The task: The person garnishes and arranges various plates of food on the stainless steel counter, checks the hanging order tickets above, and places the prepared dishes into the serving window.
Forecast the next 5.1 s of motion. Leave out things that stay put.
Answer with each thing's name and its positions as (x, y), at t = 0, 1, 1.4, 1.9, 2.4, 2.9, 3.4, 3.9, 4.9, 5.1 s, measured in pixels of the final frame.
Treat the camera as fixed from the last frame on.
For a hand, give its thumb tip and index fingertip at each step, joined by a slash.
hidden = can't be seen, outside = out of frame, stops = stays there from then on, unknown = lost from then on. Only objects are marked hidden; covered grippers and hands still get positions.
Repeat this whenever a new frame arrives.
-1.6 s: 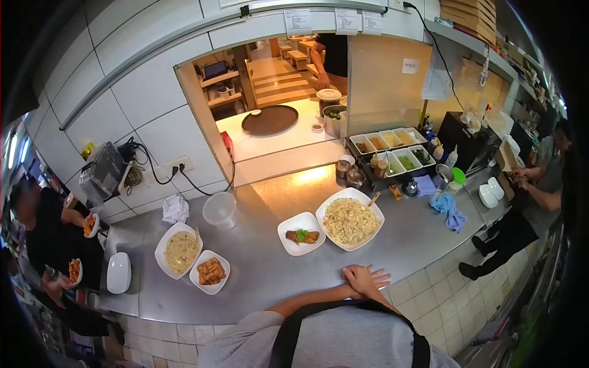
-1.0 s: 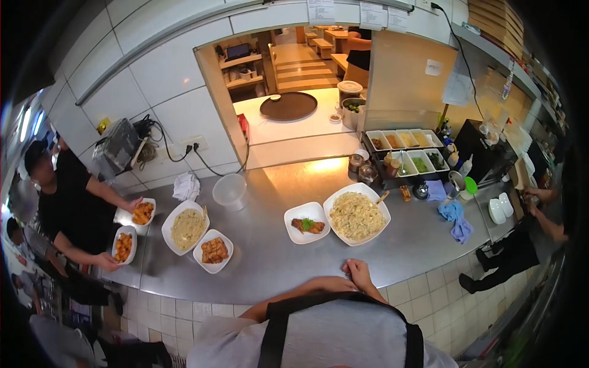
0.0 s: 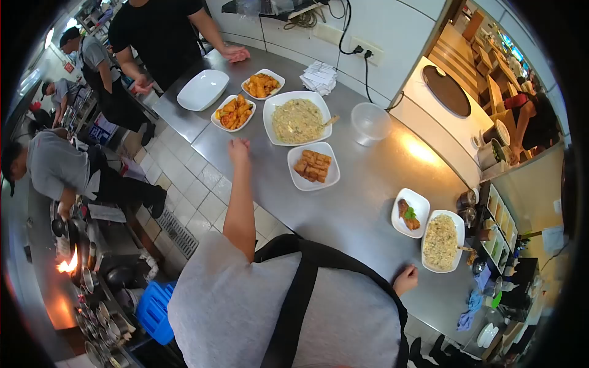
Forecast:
white plate of orange stir-fry with peppers: (234, 113) (260, 120) (441, 231) (470, 296) (467, 288) (463, 285) (463, 285) (463, 285) (462, 276) (463, 277)
metal tongs: hidden hidden hidden (498, 292) (510, 288) (492, 303) (480, 310) (473, 304) stops
left hand: (236, 138)/(236, 138) (227, 137)/(225, 135) (374, 216)/(372, 203) (448, 289)/(451, 285) (454, 288)/(457, 281) (448, 290)/(444, 294) (447, 295)/(445, 296) (447, 296)/(445, 296) (453, 279)/(447, 283) (454, 280)/(448, 284)
right hand: (413, 264)/(407, 269) (400, 263)/(399, 266) (442, 299)/(435, 300) (500, 292)/(502, 287) (511, 290)/(513, 289) (488, 312)/(488, 313) (476, 320)/(473, 319) (470, 312)/(470, 312) (469, 305)/(468, 305) (473, 307)/(472, 307)

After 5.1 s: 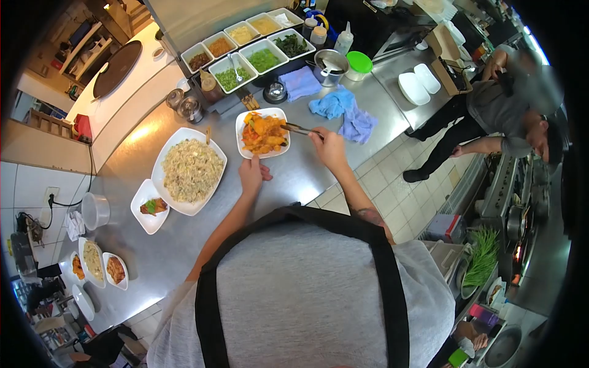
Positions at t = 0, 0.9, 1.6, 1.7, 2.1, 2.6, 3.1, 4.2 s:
white plate of orange stir-fry with peppers: (263, 133) (279, 148) (288, 153) (287, 153) (287, 152) (288, 153) (287, 152) (293, 160)
crumpled purple cloth: (358, 125) (355, 124) (341, 137) (341, 138) (341, 137) (341, 135) stops
left hand: (254, 154)/(261, 161) (277, 172)/(287, 176) (285, 176)/(295, 180) (284, 176)/(295, 181) (284, 177)/(295, 181) (284, 176)/(294, 181) (283, 176)/(292, 182) (277, 139)/(272, 140)
right hand: (313, 132)/(315, 131) (360, 126)/(364, 126) (321, 163)/(322, 162) (322, 164)/(324, 164) (314, 163)/(320, 163) (321, 154)/(324, 152) (313, 146)/(315, 145) (344, 131)/(346, 129)

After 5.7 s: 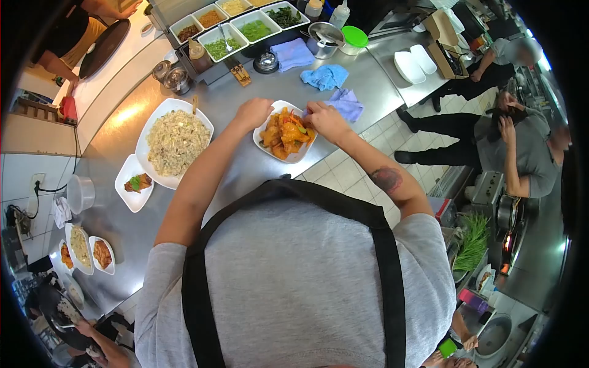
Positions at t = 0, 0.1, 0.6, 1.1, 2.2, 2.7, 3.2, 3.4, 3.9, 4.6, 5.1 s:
white plate of orange stir-fry with peppers: (285, 132) (285, 132) (286, 132) (286, 131) (273, 117) stops
crumpled purple cloth: (345, 105) (345, 105) (346, 103) (338, 109) (350, 90) stops
small metal spoon: hidden hidden hidden hidden (322, 42) (213, 21) (215, 17) (216, 16) (218, 12) (288, 109) (294, 110)
left hand: (273, 109)/(270, 108) (272, 108)/(270, 107) (270, 109)/(267, 108) (266, 110)/(263, 111) (245, 148)/(245, 152) (244, 149)/(241, 145) (247, 149)/(242, 146) (247, 150)/(242, 147) (247, 148)/(243, 147) (241, 145)/(244, 148) (247, 129)/(253, 125)
right hand: (311, 122)/(312, 122) (314, 123)/(315, 124) (320, 119)/(317, 120) (328, 122)/(323, 122) (315, 68)/(316, 62) (215, 20)/(218, 17) (208, 8)/(212, 10) (208, 15)/(210, 16) (222, 12)/(227, 13) (297, 111)/(297, 109) (305, 115)/(302, 109)

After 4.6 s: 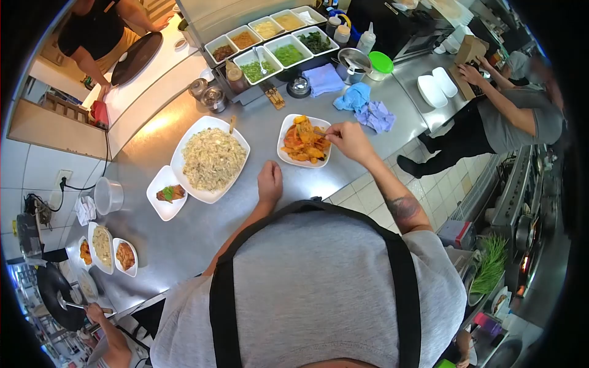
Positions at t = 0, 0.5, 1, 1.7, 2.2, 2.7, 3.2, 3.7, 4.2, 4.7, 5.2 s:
white plate of orange stir-fry with peppers: (305, 142) (306, 142) (294, 147) (141, 131) (147, 118) (140, 46) stops
small metal spoon: (321, 135) (327, 137) (323, 100) (241, 28) hidden hidden hidden hidden hidden hidden hidden
large white plate of egg fried rice: (211, 159) (211, 159) (211, 159) (211, 159) (211, 159) (209, 158) (203, 154) (194, 136) (191, 123) stops
small white plate of meat with green garnish: (168, 193) (168, 193) (168, 193) (168, 193) (168, 193) (168, 193) (155, 191) (155, 171) (155, 162) stops
left hand: (276, 166)/(277, 170) (281, 152)/(287, 148) (269, 166)/(277, 156) (134, 151)/(138, 145) (134, 126)/(137, 124) (140, 216)/(151, 211) (146, 203)/(152, 200) (145, 185)/(151, 170) (208, 206)/(195, 204) (258, 236)/(248, 231) (260, 258)/(249, 256)
right hand: (330, 137)/(330, 136) (337, 142)/(335, 136) (333, 115)/(331, 116) (239, 34)/(250, 25) (286, 182)/(288, 175) (237, 164)/(233, 162) (231, 163)/(227, 160) (219, 144)/(216, 141) (246, 175)/(236, 152) (202, 79)/(188, 56) unknown

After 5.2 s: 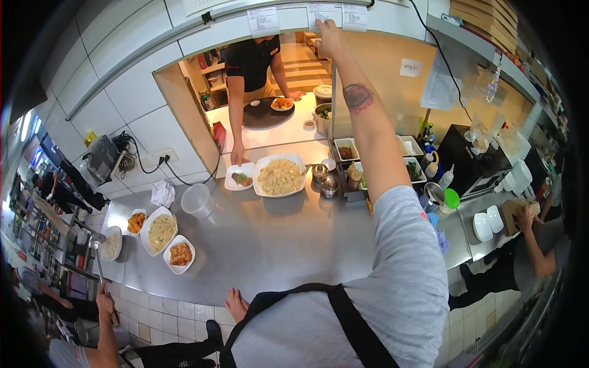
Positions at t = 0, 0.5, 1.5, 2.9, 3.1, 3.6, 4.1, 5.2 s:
white paper order ticket: (323, 15) (322, 17) (327, 18) (331, 24) hidden hidden hidden hidden
left hand: (243, 301)/(237, 291) (243, 300)/(237, 289) (244, 300)/(238, 290) (243, 299)/(239, 289) (244, 298)/(239, 289) (219, 312)/(225, 315) (197, 311)/(203, 313) (117, 248)/(121, 247)
right hand: (318, 34)/(317, 22) (311, 39)/(316, 18) (316, 32)/(331, 6) (312, 40)/(314, 15) (263, 115)/(260, 101) (240, 194)/(243, 190) (310, 240)/(306, 239) (243, 275)/(242, 267)

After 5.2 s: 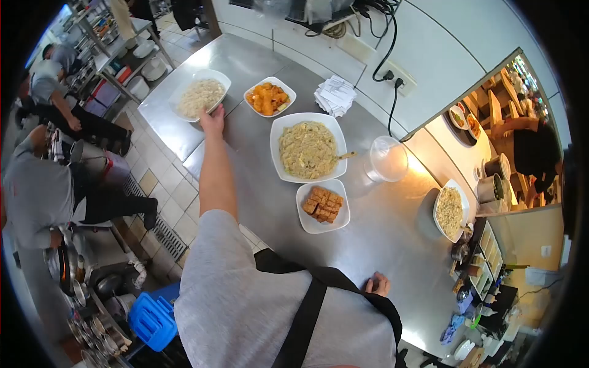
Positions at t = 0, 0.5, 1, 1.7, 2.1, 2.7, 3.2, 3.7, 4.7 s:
large white plate for pale fried rice: (202, 96) (198, 115) (254, 218) (362, 244) stops
small white plate of fried rolls: (323, 205) (323, 206) (360, 229) (399, 274) stops
large white plate of yellowish fried rice: (308, 148) (308, 148) (308, 148) (308, 148) (308, 148) (310, 150) (316, 189) stops
small white plate of orange fried pieces: (270, 98) (270, 98) (270, 98) (270, 98) (270, 98) (270, 98) (270, 98) (270, 98) (419, 284)
left hand: (204, 107)/(208, 105) (198, 135)/(200, 125) (230, 251)/(235, 231) (338, 261)/(341, 253) (297, 197)/(298, 194) (278, 147)/(280, 140) (288, 207)/(286, 200) (266, 113)/(267, 109) (401, 284)/(403, 280)
right hand: (374, 280)/(379, 273) (354, 208)/(354, 200) (381, 246)/(380, 242) (408, 292)/(408, 286) (411, 294)/(409, 289) (402, 301)/(400, 298) (400, 299)/(401, 299) (398, 300)/(400, 300) (420, 321)/(417, 318)

